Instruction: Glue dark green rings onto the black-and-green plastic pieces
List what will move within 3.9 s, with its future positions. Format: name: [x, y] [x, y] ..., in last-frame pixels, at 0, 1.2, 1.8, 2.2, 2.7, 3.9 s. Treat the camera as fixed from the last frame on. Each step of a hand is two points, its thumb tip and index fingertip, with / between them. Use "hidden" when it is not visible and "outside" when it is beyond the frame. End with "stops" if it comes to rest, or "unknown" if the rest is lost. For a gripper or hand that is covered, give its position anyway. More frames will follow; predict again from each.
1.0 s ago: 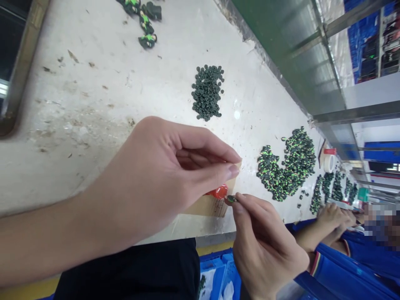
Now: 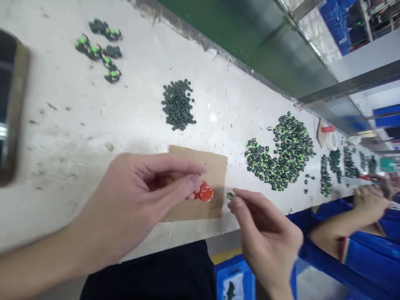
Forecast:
black-and-green plastic piece: [231, 196] [238, 228] [234, 226] [230, 226] [234, 234] [224, 231]
left hand: [200, 183]/[214, 182] [219, 231]/[253, 233] [221, 230]/[254, 237] [216, 228]/[249, 239] [229, 236]/[244, 230] [207, 223]/[221, 242]
right hand: [233, 200]/[230, 195] [241, 223]/[243, 225] [231, 222]/[238, 224] [228, 224]/[234, 230] [232, 227]/[238, 236] [220, 229]/[228, 238]

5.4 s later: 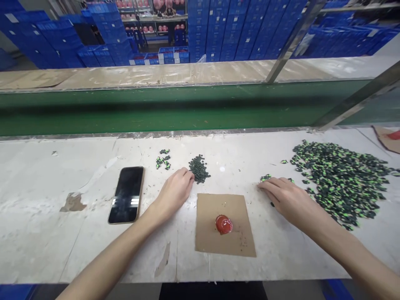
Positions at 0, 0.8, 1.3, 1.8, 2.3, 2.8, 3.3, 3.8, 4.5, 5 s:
large pile of black-and-green pieces: [338, 179] [338, 179] [338, 179] [338, 179] [338, 179] [338, 179] [338, 179] [338, 179] [311, 185] [321, 185]
left hand: [192, 180]/[192, 183] [176, 154]/[173, 153] [173, 151]/[168, 162] [173, 154]/[168, 165] [175, 157]/[167, 163] [174, 159]/[166, 162] [213, 145]/[205, 146] [254, 150]/[248, 147] [324, 151]/[322, 143] [329, 152]/[324, 145]

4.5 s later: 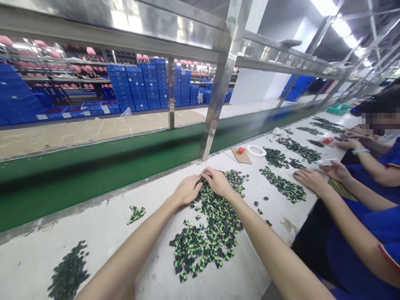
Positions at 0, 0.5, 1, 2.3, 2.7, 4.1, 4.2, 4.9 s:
left hand: [206, 187]/[206, 179] [205, 190]/[204, 183] [216, 204]/[215, 200] [33, 295]/[50, 284] outside outside outside outside
right hand: [200, 176]/[202, 176] [209, 192]/[210, 193] [225, 212]/[223, 211] unknown

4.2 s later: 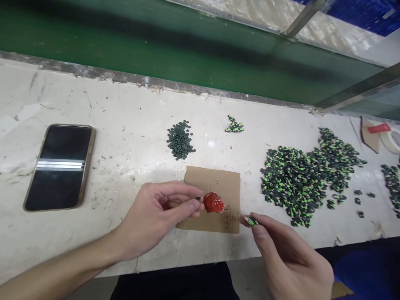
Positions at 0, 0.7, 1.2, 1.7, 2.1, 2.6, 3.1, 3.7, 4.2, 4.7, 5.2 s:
black-and-green plastic piece: [251, 221] [241, 222] [240, 228] [239, 232] [236, 219] [230, 213] [229, 213] [229, 212] [234, 215] [241, 209] [243, 212]
small dark green ring: [201, 199] [204, 214] [206, 224] hidden hidden hidden hidden hidden hidden hidden hidden
left hand: [201, 206]/[208, 199] [204, 220]/[214, 217] [208, 235]/[218, 228] [196, 218]/[208, 223] [201, 213]/[210, 219] [202, 206]/[207, 213] [204, 212]/[205, 212] [202, 209]/[204, 211] [201, 210]/[208, 213] [201, 211]/[207, 209] [203, 212]/[207, 210]
right hand: [251, 225]/[248, 220] [245, 219]/[239, 219] [244, 225]/[239, 225] [243, 230]/[237, 230] [239, 220]/[235, 219] [234, 220]/[229, 214] [233, 220]/[230, 215] [233, 221]/[228, 214] [237, 213]/[235, 213] [243, 210]/[240, 209] [247, 214]/[243, 214]

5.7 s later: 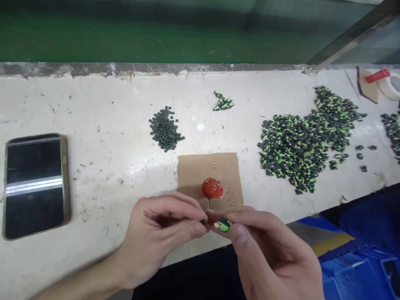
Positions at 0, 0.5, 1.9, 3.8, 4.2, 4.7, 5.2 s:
black-and-green plastic piece: [223, 226] [215, 226] [219, 223] [211, 229] stops
left hand: [208, 226]/[209, 223] [207, 229]/[206, 223] [208, 233]/[203, 225] [202, 231]/[214, 230] [200, 230]/[217, 235] [204, 230]/[218, 227] [203, 229]/[216, 234]
right hand: [226, 220]/[228, 222] [220, 219]/[223, 225] [222, 219]/[218, 221] [218, 220]/[221, 233] [216, 220]/[220, 232] [214, 217]/[213, 216] [217, 219]/[214, 223]

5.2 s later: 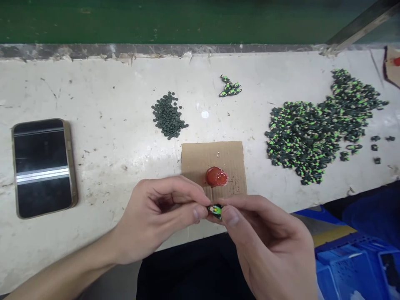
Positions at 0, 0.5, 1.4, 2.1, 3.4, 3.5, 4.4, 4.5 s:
black-and-green plastic piece: [216, 210] [213, 214] [213, 217] [217, 223] [215, 225] stops
left hand: [206, 212]/[220, 215] [206, 209]/[210, 218] [205, 211]/[217, 221] [205, 212]/[215, 221] [190, 190]/[188, 219] [195, 194]/[193, 219] [207, 216]/[213, 225] [205, 215]/[211, 226]
right hand: [220, 203]/[217, 206] [207, 220]/[213, 214] [210, 213]/[210, 218] [216, 217]/[210, 218] [220, 218]/[219, 222] [220, 217]/[221, 226] [222, 221]/[220, 205] [222, 216]/[219, 197]

